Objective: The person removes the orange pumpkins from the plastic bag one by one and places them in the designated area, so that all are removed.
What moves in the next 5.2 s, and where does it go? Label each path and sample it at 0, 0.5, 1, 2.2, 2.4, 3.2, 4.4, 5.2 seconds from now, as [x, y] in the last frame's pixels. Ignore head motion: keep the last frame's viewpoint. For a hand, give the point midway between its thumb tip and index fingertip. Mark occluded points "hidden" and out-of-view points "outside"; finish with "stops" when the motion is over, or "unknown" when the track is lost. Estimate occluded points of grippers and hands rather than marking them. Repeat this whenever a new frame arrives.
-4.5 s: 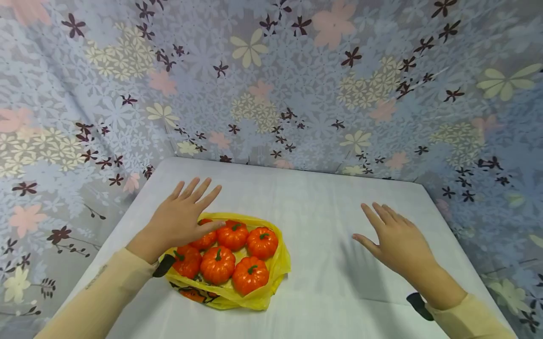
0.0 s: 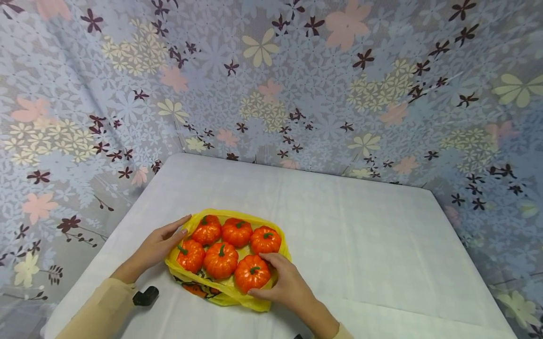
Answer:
small orange pumpkin: [252, 273] [252, 273] [252, 272] [270, 246] [273, 244] [308, 234] [380, 240] [397, 246]
right hand: [259, 271] [260, 272] [260, 270] [280, 247] [284, 245] [318, 235] [391, 238] [408, 243]

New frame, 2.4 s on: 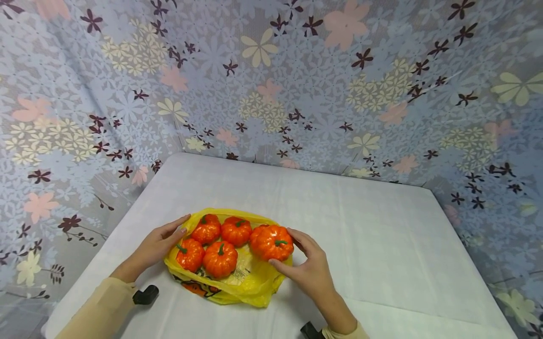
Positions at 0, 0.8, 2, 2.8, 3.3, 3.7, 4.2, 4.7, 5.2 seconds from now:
small orange pumpkin: [271, 243] [306, 233] [379, 239] [396, 246] [398, 248] stops
right hand: [283, 244] [317, 234] [390, 237] [407, 243] unknown

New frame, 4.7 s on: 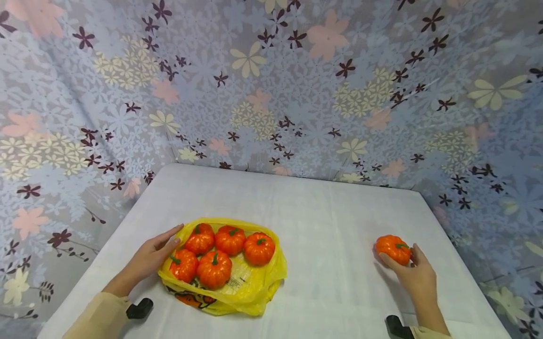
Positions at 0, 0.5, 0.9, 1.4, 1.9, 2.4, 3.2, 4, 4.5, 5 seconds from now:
right hand: [405, 246] [407, 237] [401, 231] [374, 226] [341, 232] [321, 235] [291, 244] [273, 246] [266, 247] [266, 247]

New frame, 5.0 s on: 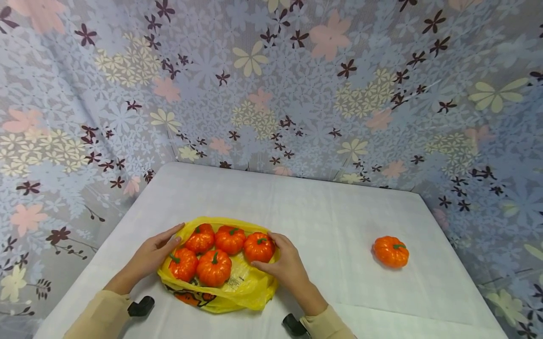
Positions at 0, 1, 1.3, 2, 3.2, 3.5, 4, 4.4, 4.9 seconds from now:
small orange pumpkin: [259, 248] [259, 247] [259, 247] [260, 242] [315, 231] [332, 233] [348, 238] [351, 241] [352, 241]
right hand: [266, 246] [266, 246] [266, 245] [267, 241] [322, 231] [339, 232] [356, 236] [358, 241] [359, 242]

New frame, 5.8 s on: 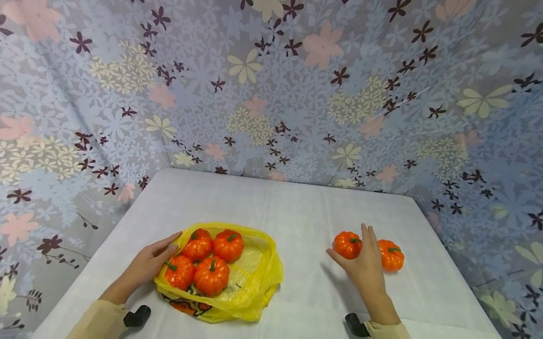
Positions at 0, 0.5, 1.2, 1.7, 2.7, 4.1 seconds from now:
right hand: [352, 236] [336, 237] [311, 243] [300, 249] [270, 258] [227, 269]

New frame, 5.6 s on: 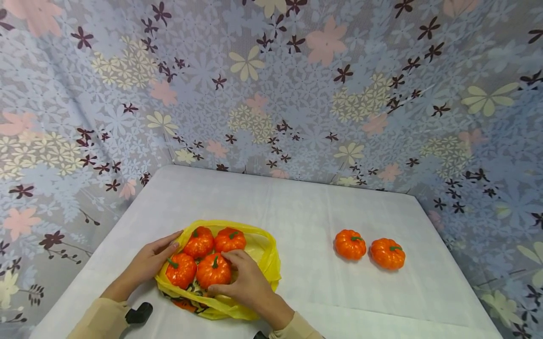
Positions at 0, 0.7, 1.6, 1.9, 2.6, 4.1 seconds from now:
small orange pumpkin: [214, 272] [215, 266] [241, 246] [249, 241] [277, 230] [311, 239]
right hand: [221, 269] [224, 263] [249, 244] [257, 240] [285, 229] [320, 237]

